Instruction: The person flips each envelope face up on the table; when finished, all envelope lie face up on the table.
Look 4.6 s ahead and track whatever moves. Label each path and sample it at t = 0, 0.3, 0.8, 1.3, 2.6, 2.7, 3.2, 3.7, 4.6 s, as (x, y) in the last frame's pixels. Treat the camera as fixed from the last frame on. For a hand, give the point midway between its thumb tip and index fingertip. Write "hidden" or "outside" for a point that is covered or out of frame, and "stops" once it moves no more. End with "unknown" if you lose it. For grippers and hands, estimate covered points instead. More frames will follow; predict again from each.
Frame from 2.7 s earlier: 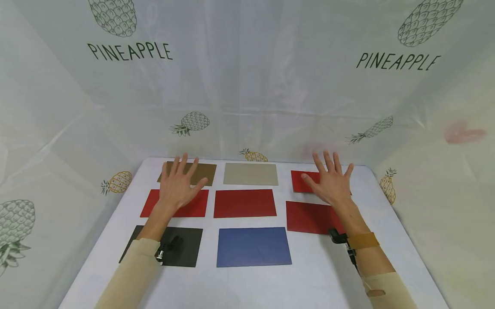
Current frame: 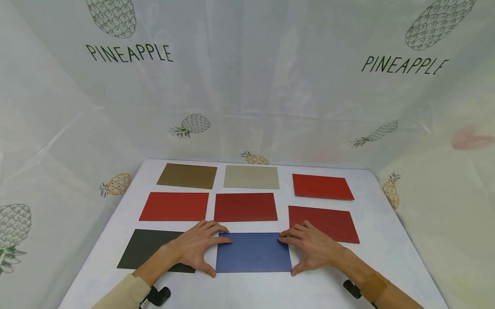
blue envelope: (253, 252) (253, 252) (253, 250) (252, 243) (254, 230) (254, 230) (253, 234) (253, 238) (252, 248)
left hand: (225, 262) (225, 262) (225, 259) (219, 251) (216, 236) (216, 235) (219, 229) (220, 229) (222, 239)
right hand: (286, 261) (287, 262) (288, 259) (288, 255) (295, 235) (295, 234) (294, 231) (292, 226) (288, 238)

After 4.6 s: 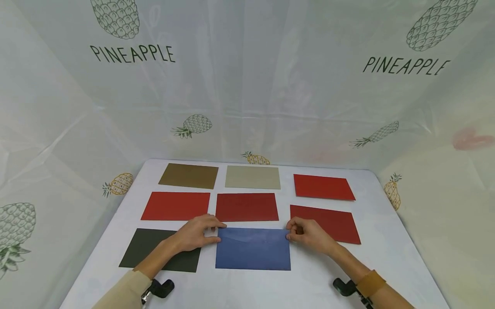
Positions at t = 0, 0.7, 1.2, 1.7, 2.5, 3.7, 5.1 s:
left hand: (223, 238) (222, 247) (222, 247) (222, 247) (219, 220) (221, 216) (221, 216)
right hand: (289, 238) (288, 245) (289, 245) (288, 245) (284, 222) (275, 214) (277, 217)

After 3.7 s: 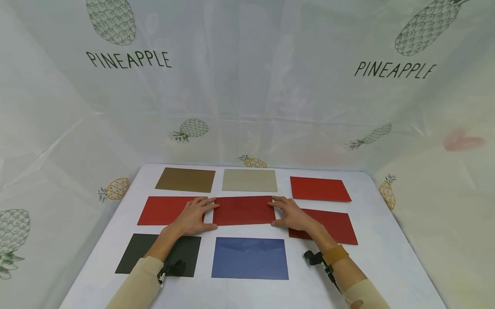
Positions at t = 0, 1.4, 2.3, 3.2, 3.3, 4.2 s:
left hand: (218, 219) (218, 219) (217, 210) (214, 207) (214, 206) (217, 201)
right hand: (272, 216) (274, 219) (279, 213) (282, 205) (282, 204) (284, 200)

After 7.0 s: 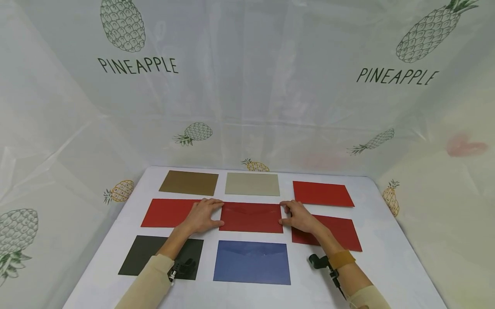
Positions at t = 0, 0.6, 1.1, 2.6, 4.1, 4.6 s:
left hand: (223, 216) (224, 215) (224, 208) (226, 192) (229, 192) (228, 185)
right hand: (281, 216) (281, 217) (280, 210) (277, 193) (278, 194) (281, 186)

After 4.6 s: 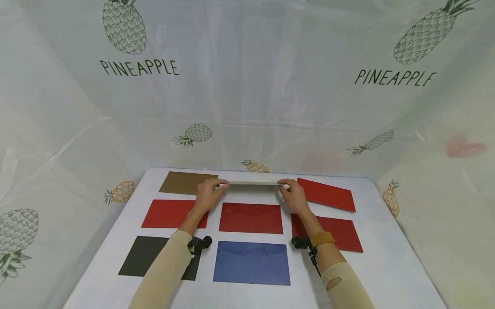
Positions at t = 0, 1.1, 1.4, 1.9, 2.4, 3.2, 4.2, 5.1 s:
left hand: (228, 186) (226, 181) (227, 183) (229, 189) (229, 193) (229, 193) (239, 192) (291, 229)
right hand: (280, 187) (283, 185) (281, 188) (279, 191) (278, 195) (278, 195) (290, 197) (347, 227)

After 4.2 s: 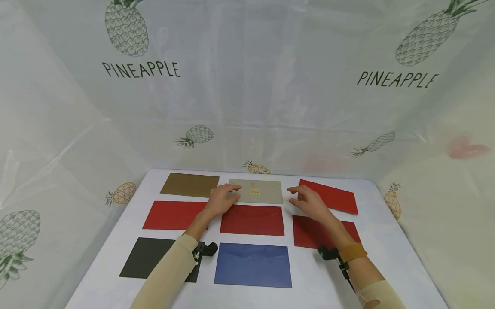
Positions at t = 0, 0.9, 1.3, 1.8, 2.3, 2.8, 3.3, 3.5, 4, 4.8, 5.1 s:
left hand: (240, 193) (293, 230) (302, 236) (304, 239) (306, 241) (302, 238) stops
right hand: (291, 198) (349, 228) (356, 232) (358, 232) (359, 233) (360, 233) (360, 233) (362, 232) (367, 234) stops

